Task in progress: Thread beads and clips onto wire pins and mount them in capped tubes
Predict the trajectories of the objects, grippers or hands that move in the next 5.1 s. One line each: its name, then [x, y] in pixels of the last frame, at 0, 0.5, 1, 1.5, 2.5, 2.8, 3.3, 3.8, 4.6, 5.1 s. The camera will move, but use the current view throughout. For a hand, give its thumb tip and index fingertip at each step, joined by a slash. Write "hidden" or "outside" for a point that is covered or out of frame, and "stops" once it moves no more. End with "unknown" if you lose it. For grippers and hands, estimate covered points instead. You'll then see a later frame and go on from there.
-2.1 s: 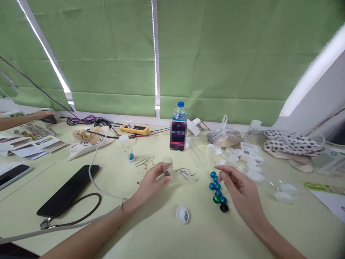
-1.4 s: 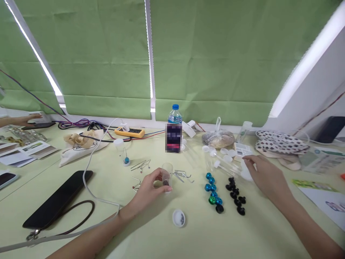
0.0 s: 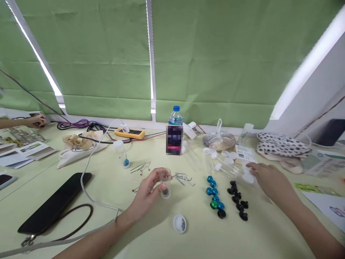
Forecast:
clear tube with dark bead pin: [165, 183] [165, 185] [167, 186] [180, 196] [180, 207] [181, 205] [143, 154] [139, 153] [140, 149] [140, 149]
white tube cap: [249, 173] [234, 170] [195, 204] [196, 199] [193, 204] [193, 205] [139, 140] stops
white cap holding small clips: [180, 224] [180, 224] [180, 224] [180, 224] [180, 224] [180, 224] [180, 224] [180, 224] [180, 224] [185, 217]
left hand: [166, 182]/[169, 176] [168, 183]/[170, 176] [171, 187]/[172, 175] [189, 210]/[192, 195] [184, 220]/[185, 199] [184, 221]/[185, 198] [145, 147]/[139, 135] [146, 144]/[140, 137] [175, 187]/[173, 183] [184, 228]/[180, 220]
right hand: [248, 171]/[248, 167] [236, 166]/[230, 166] [198, 209]/[190, 203] [202, 205]/[194, 193] [199, 213]/[191, 201] [198, 214]/[190, 199] [195, 218]/[186, 202] [196, 215]/[185, 202] [203, 206]/[192, 197] [239, 175]/[242, 178]

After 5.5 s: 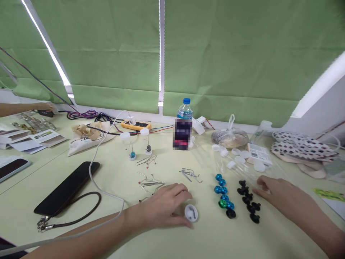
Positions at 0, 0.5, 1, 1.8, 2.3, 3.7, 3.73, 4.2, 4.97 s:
empty clear tube with white base: [250, 176] [251, 165] [237, 179] [238, 172] stops
bent wire pin: hidden hidden hidden hidden hidden hidden hidden [181, 183] [235, 177]
left hand: [193, 233]/[192, 201] [192, 226]/[195, 210] [193, 233]/[194, 211] [193, 226]/[194, 209] [196, 220]/[194, 200] [157, 171]/[160, 177] [158, 170]/[161, 176] [175, 181]/[177, 186] [194, 234]/[190, 207]
right hand: [253, 185]/[261, 188] [266, 165]/[265, 153] [242, 173]/[237, 158] [240, 171]/[254, 152] [246, 177]/[257, 157] [215, 194]/[210, 183] [217, 192]/[212, 182] [210, 202]/[204, 186] [249, 173]/[244, 181]

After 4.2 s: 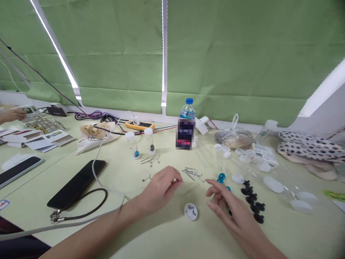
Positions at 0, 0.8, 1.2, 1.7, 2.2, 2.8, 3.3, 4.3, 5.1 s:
white cap holding small clips: [191, 212] [191, 210] [195, 219] [196, 222] stops
shiny blue bead: [220, 188] [220, 188] [220, 188] [219, 188] [192, 197] [191, 198] [192, 199] [186, 193] [186, 193]
bent wire pin: [183, 181] [238, 176] [226, 179] [213, 183] [201, 186] [195, 193] [192, 193] [185, 186] [185, 186]
left hand: [177, 179]/[180, 184] [196, 231]/[193, 205] [201, 242]/[200, 217] [199, 211]/[196, 202] [195, 208]/[195, 193] [196, 207]/[197, 201] [196, 207]/[197, 202] [192, 204]/[188, 181] [153, 157]/[155, 161]
right hand: [213, 200]/[207, 184] [252, 172]/[247, 180] [239, 174]/[238, 184] [225, 186]/[224, 190] [201, 194]/[197, 189] [205, 188]/[199, 195] [200, 191]/[198, 202] [210, 183]/[206, 184] [214, 193]/[209, 195]

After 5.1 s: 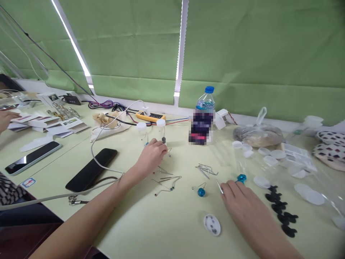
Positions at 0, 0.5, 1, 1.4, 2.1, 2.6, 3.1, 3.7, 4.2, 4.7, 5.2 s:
straight wire pin: [219, 186] [221, 184] [228, 208] [224, 212] [216, 219] [216, 219] [215, 218] [215, 215] [213, 221] stops
left hand: [165, 150]/[167, 155] [180, 167]/[178, 173] [185, 171]/[186, 173] [222, 251]/[208, 218] [218, 242]/[208, 219] [219, 242]/[209, 218] [219, 243]/[207, 218] [211, 223]/[199, 207] [195, 206]/[199, 208] [197, 194]/[196, 196] [215, 242]/[200, 214]
right hand: [233, 196]/[225, 197] [237, 198]/[231, 201] [240, 206]/[238, 213] [242, 227]/[229, 236] [234, 222]/[230, 236] [237, 223]/[230, 236] [241, 226]/[230, 236] [223, 210]/[226, 223] [225, 220]/[221, 229] [231, 222]/[225, 233] [228, 225]/[223, 233]

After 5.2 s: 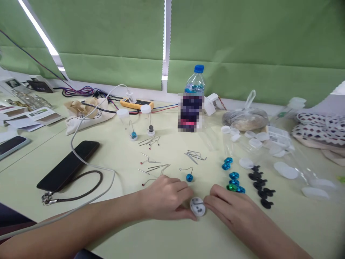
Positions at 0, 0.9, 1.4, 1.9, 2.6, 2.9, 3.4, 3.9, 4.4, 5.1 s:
shiny blue bead: [189, 178] [189, 178] [189, 178] [190, 179] [189, 177] [189, 179] [189, 182] [189, 184] [190, 186] [189, 187]
bent wire pin: [189, 169] [189, 169] [189, 169] [192, 171] [187, 164] [190, 167] [191, 169] [193, 171] [190, 173] [194, 177]
straight wire pin: [200, 204] [199, 201] [205, 188] [202, 182] [200, 180] [198, 184] [197, 186] [199, 188] [200, 191] [198, 195]
left hand: [201, 223]/[188, 198] [200, 216]/[188, 201] [199, 213]/[186, 193] [189, 182]/[196, 178] [191, 181]/[194, 181] [193, 185]/[194, 183] [194, 189]/[193, 186] [197, 192]/[197, 186] [196, 190]/[199, 192] [195, 192]/[197, 199]
right hand: [214, 206]/[209, 213] [215, 206]/[209, 214] [209, 189]/[210, 197] [208, 183]/[208, 190] [206, 185]/[208, 193] [204, 189]/[207, 198] [203, 190]/[206, 200] [208, 194]/[205, 200] [216, 206]/[203, 197] [212, 203]/[202, 204]

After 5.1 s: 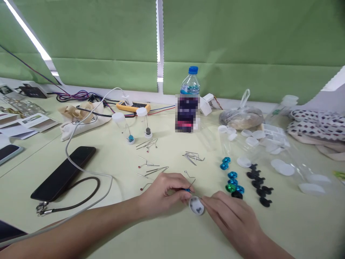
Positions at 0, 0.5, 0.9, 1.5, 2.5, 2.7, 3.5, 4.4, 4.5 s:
bent wire pin: [191, 180] [194, 195] [192, 185] [185, 174] [185, 175] [186, 174] [178, 178] [182, 175] [182, 174]
straight wire pin: [197, 197] [198, 198] [198, 194] [199, 189] [199, 192] [200, 193] [197, 192] stops
left hand: [194, 194]/[196, 202] [193, 196]/[196, 199] [192, 196]/[194, 203] [191, 191]/[190, 201] [194, 194]/[193, 199] [195, 195]/[195, 195] [191, 193]/[194, 198] [191, 192]/[192, 196] [191, 192]/[192, 196]
right hand: [211, 204]/[201, 206] [200, 195]/[205, 210] [205, 188]/[203, 204] [212, 196]/[208, 204] [224, 204]/[203, 198] [217, 197]/[206, 201] [202, 194]/[200, 202] [209, 197]/[202, 194] [210, 198]/[202, 195]

